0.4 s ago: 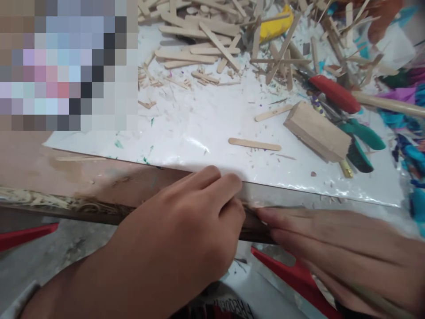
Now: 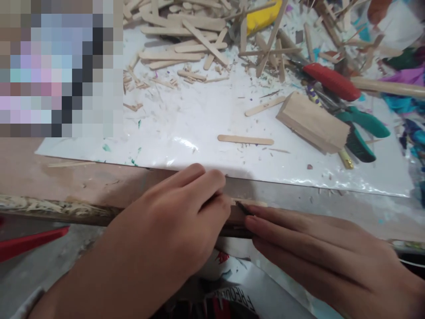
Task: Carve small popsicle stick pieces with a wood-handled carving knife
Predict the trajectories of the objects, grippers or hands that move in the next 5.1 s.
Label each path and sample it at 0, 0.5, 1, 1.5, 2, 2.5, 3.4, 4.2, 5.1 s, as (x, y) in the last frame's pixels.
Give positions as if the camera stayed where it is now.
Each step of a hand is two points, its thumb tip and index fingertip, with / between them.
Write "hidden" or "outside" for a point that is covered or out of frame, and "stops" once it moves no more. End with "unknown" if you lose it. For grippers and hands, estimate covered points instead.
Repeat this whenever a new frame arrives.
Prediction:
wood-handled carving knife: hidden (373, 239) (384, 231) (354, 215) (346, 208) (313, 152) (344, 203) (330, 219) (320, 216)
left hand: (201, 209)/(214, 237) (205, 199)/(217, 219) (203, 191)/(219, 209) (205, 194)/(220, 210) (206, 197)/(220, 214) (208, 192)/(218, 213) (203, 197)/(218, 218) stops

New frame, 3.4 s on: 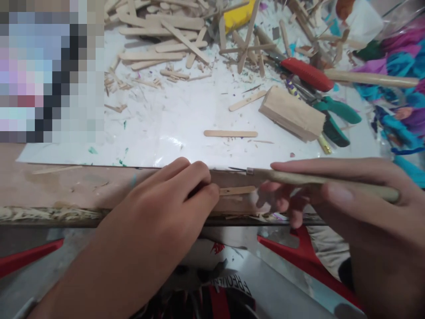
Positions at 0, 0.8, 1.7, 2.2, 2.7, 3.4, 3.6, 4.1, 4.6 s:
wood-handled carving knife: (315, 182) (308, 199) (302, 197) (299, 197) (294, 196) stops
left hand: (194, 191)/(209, 210) (198, 190)/(209, 210) (195, 189)/(210, 211) (205, 194)/(211, 212) (200, 189)/(211, 208) (196, 191)/(208, 212) (199, 193)/(209, 215) (195, 189)/(204, 219) (195, 188)/(205, 220)
right hand: (307, 165)/(281, 160) (279, 195)/(272, 191) unknown

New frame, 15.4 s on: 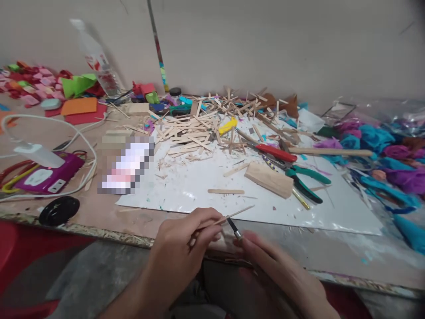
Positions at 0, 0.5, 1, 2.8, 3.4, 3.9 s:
wood-handled carving knife: hidden hidden (261, 240) (242, 241) stops
notched popsicle stick: (229, 217) (222, 211) (210, 201) (211, 204) stops
left hand: (210, 220)/(224, 225) (201, 214)/(212, 220) (205, 212)/(208, 213) (192, 213)/(204, 229) (199, 216)/(208, 230) (196, 219)/(210, 217)

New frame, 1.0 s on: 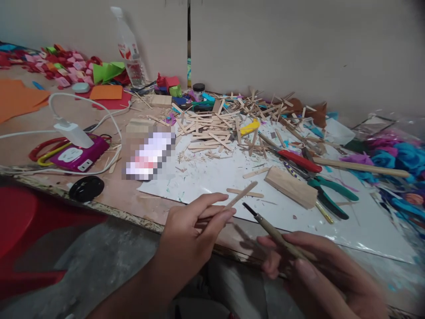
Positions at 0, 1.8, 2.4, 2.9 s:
wood-handled carving knife: (289, 248) (264, 246) stops
left hand: (228, 211)/(231, 213) (215, 210)/(225, 227) (222, 214)/(231, 229) (217, 217)/(232, 217)
right hand: (291, 255)/(282, 240) (255, 245)/(247, 229) (260, 254)/(248, 231) (260, 244)/(242, 225)

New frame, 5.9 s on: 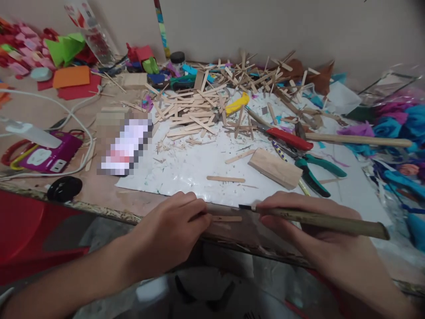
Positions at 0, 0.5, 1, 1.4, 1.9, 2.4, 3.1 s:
wood-handled carving knife: (315, 220) (265, 200) (237, 193) (237, 181) (236, 184) (238, 186) (240, 189)
left hand: (202, 216)/(205, 229) (209, 235)/(215, 228) (210, 240)/(212, 227) (213, 239)/(215, 227) (209, 235)/(214, 224) (211, 234)/(214, 224) (212, 237)/(214, 225)
right hand: (257, 210)/(256, 213) (219, 207)/(230, 210) (204, 216)/(231, 209) (213, 198)/(227, 208) (213, 200)/(228, 208) (207, 202)/(226, 212) (211, 207)/(228, 214)

